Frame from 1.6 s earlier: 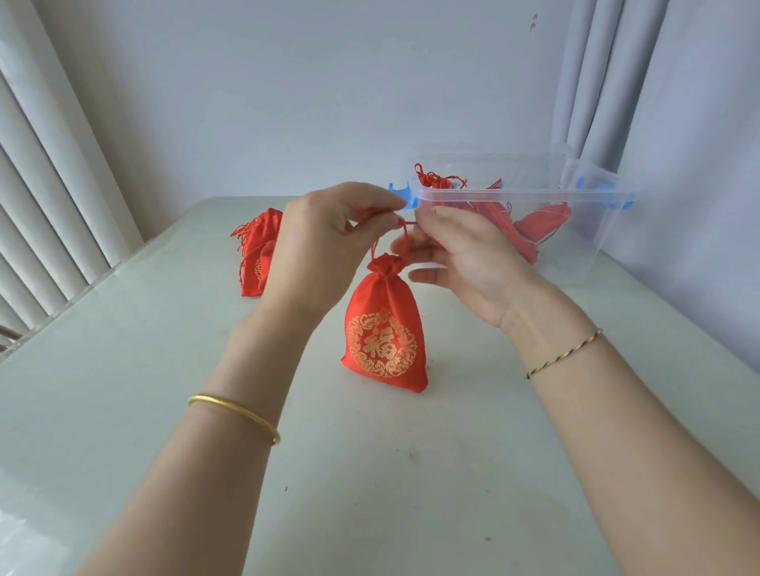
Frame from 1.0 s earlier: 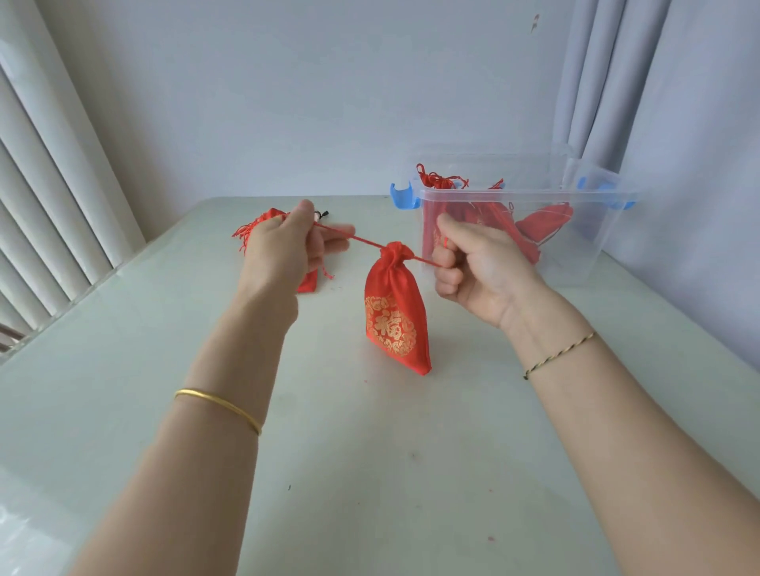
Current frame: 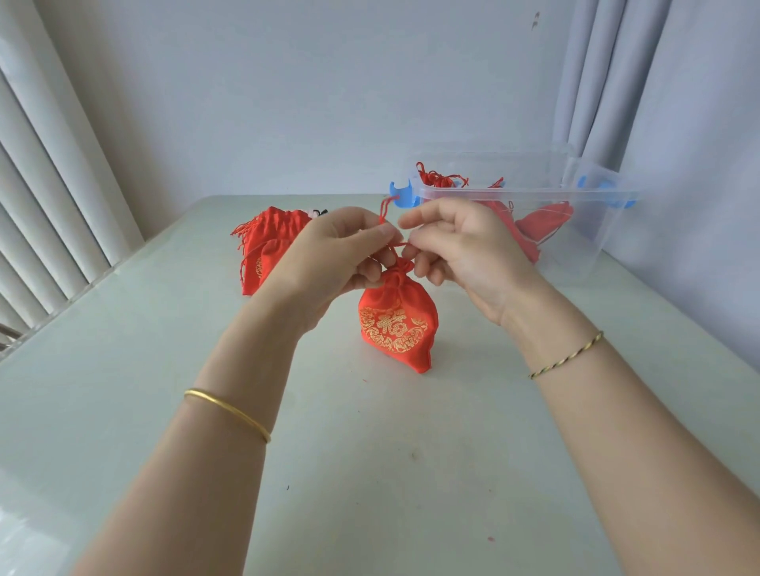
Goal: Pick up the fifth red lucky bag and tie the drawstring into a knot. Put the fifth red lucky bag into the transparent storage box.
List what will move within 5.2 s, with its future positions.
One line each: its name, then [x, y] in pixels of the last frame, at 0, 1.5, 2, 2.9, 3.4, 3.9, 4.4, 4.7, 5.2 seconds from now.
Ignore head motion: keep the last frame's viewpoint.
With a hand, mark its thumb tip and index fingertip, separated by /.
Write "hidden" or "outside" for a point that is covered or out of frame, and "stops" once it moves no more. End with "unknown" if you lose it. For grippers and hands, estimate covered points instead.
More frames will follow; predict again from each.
red lucky bag with gold emblem: [398, 318] [394, 303] [408, 305] [532, 219] stops
small plain red drawstring bag: [272, 258] [272, 258] [272, 258] [272, 258] [284, 257] [288, 260] [361, 250] [415, 304] [401, 309]
left hand: [391, 230]/[400, 243] [375, 219]/[379, 223] [391, 225]/[403, 231] [366, 161]/[380, 146] [305, 285]/[286, 278] [279, 263]/[258, 255] [341, 260]/[339, 259] [394, 274]/[385, 253] [385, 282]/[396, 279]
right hand: [414, 240]/[402, 226] [422, 239]/[424, 240] [409, 266]/[428, 255] [535, 156]/[537, 158] [403, 193]/[389, 195] [379, 279]/[373, 285] [381, 263]/[399, 241] [413, 286]/[410, 275] [447, 272]/[444, 281]

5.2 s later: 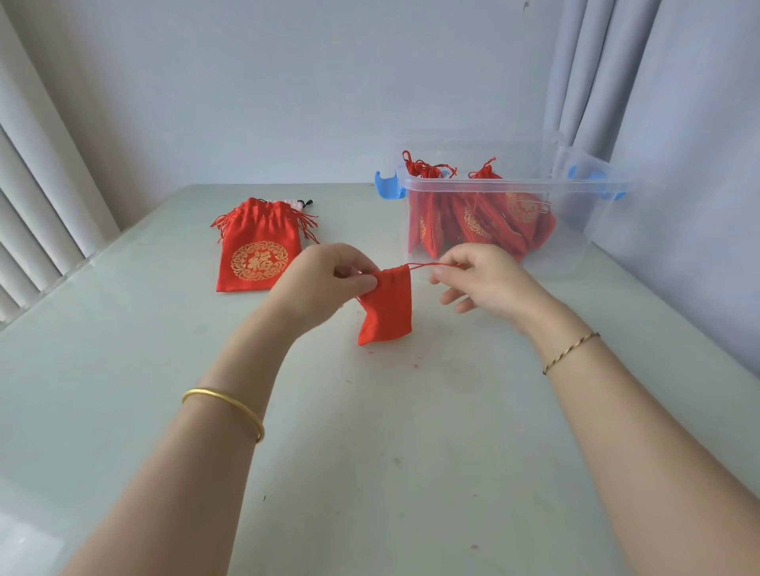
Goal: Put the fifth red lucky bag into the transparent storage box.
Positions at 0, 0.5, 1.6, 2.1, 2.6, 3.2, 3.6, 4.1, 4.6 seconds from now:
small plain red drawstring bag: [386, 306] [384, 304] [394, 302] [391, 323] [380, 306] [404, 324] [409, 301] [396, 296] [392, 327]
left hand: [368, 278]/[380, 275] [324, 269]/[330, 275] [352, 197]/[372, 208] [400, 235]/[411, 245] [389, 240]/[400, 235] [389, 241]/[413, 212] [376, 237]/[393, 237] [337, 237]/[353, 253] [414, 281]/[410, 289]
right hand: [433, 267]/[430, 277] [455, 259]/[454, 277] [455, 185]/[447, 206] [419, 212]/[400, 233] [404, 267]/[412, 294] [394, 254]/[379, 264] [419, 229]/[416, 251] [449, 242]/[461, 259] [420, 210]/[414, 234]

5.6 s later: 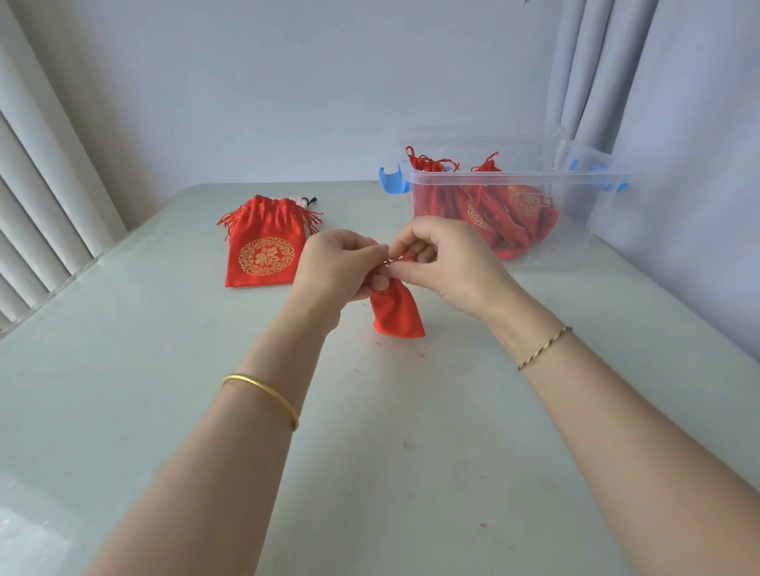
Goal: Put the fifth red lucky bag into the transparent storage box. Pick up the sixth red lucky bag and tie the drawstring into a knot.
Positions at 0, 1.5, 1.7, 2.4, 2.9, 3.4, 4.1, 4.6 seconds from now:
small plain red drawstring bag: [397, 310] [397, 303] [404, 296] [392, 291] [434, 244] [565, 100] [529, 197] [529, 197]
red lucky bag with gold emblem: [265, 246] [265, 246] [265, 246] [265, 246] [265, 246] [265, 246] [267, 241] [338, 323]
left hand: [386, 250]/[384, 257] [377, 254]/[397, 250] [388, 248]/[398, 248] [360, 252]/[372, 256] [435, 198]/[443, 204] [431, 148]/[439, 136] [282, 278]/[269, 269] [357, 334]/[357, 336]
right hand: [386, 269]/[391, 259] [404, 251]/[401, 252] [406, 249]/[406, 253] [434, 260]/[428, 261] [445, 237]/[462, 245] [590, 95]/[596, 85] [433, 180]/[414, 184] [345, 312]/[338, 296]

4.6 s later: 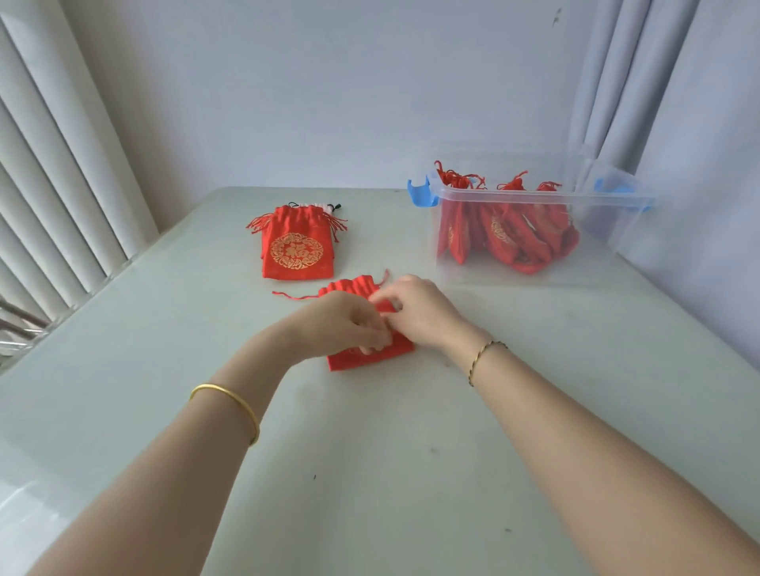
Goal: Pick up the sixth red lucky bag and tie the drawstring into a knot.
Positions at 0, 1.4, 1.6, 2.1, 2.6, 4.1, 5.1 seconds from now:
red lucky bag with gold emblem: [366, 329] [398, 309] [416, 305] [424, 301] [407, 291] [418, 331] [428, 304]
left hand: [385, 340]/[384, 343] [379, 252]/[374, 243] [365, 261]/[371, 241] [338, 242]/[342, 254] [350, 176]/[365, 192] [417, 232]/[444, 205] [387, 208]/[401, 239]
right hand: [372, 319]/[365, 303] [474, 252]/[469, 270] [492, 234]/[484, 250] [501, 238]/[500, 246] [511, 203]/[507, 214] [422, 245]/[412, 256] [471, 233]/[481, 250]

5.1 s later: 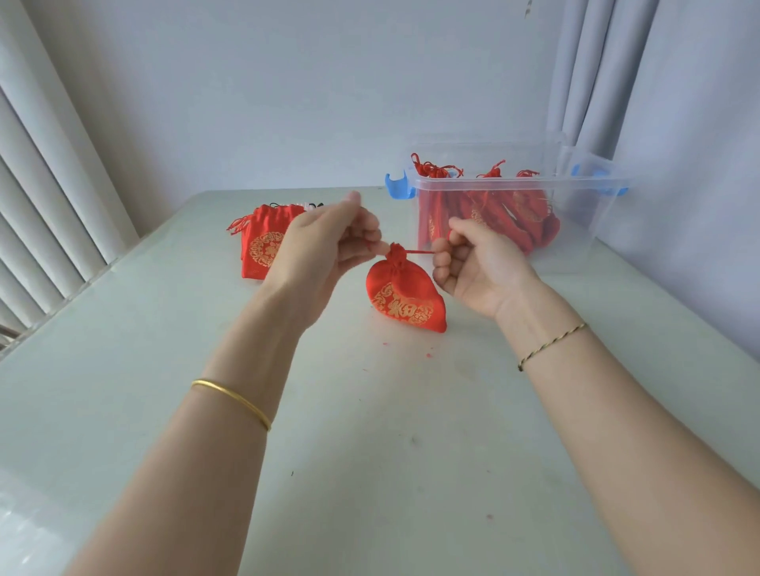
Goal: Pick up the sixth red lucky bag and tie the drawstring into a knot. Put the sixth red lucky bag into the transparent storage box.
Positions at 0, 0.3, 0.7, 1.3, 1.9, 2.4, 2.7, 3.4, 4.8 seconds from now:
red lucky bag with gold emblem: [404, 293] [410, 305] [406, 305] [397, 302] [411, 300] [392, 301] [428, 297] [581, 92] [545, 204]
red lucky bag with gold emblem: [264, 245] [264, 245] [264, 245] [264, 245] [264, 245] [264, 245] [264, 245] [264, 245] [353, 329]
left hand: [357, 198]/[372, 228] [417, 259]/[414, 267] [394, 245]/[397, 254] [363, 236]/[368, 236] [398, 234]/[398, 225] [363, 235]/[371, 241] [392, 225]/[399, 233] [417, 153]/[431, 139] [344, 288]/[331, 271]
right hand: [446, 221]/[455, 237] [421, 190]/[415, 216] [414, 250]/[405, 243] [385, 254]/[384, 260] [399, 236]/[400, 243] [425, 249]/[425, 250] [409, 272]/[435, 271] [600, 46]/[592, 67] [409, 285]/[396, 281]

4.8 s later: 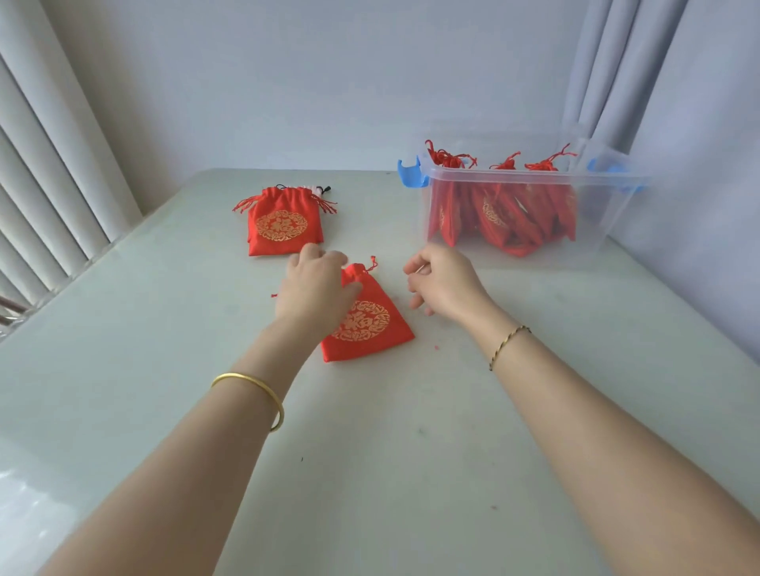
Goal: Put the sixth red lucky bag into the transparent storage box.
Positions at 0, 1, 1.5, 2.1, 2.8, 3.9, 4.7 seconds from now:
red lucky bag with gold emblem: [361, 317] [397, 298] [433, 289] [420, 256] [418, 294] [420, 306] [402, 308]
left hand: [354, 276]/[340, 258] [383, 235]/[382, 227] [356, 243]/[368, 243] [310, 201]/[331, 211] [439, 210]/[434, 226] [418, 211]/[446, 175] [417, 198]/[435, 148]
right hand: [418, 276]/[406, 272] [453, 253]/[450, 269] [489, 203]/[485, 219] [524, 211]/[519, 219] [445, 151]/[429, 176] [437, 216]/[420, 220] [431, 196]/[413, 221]

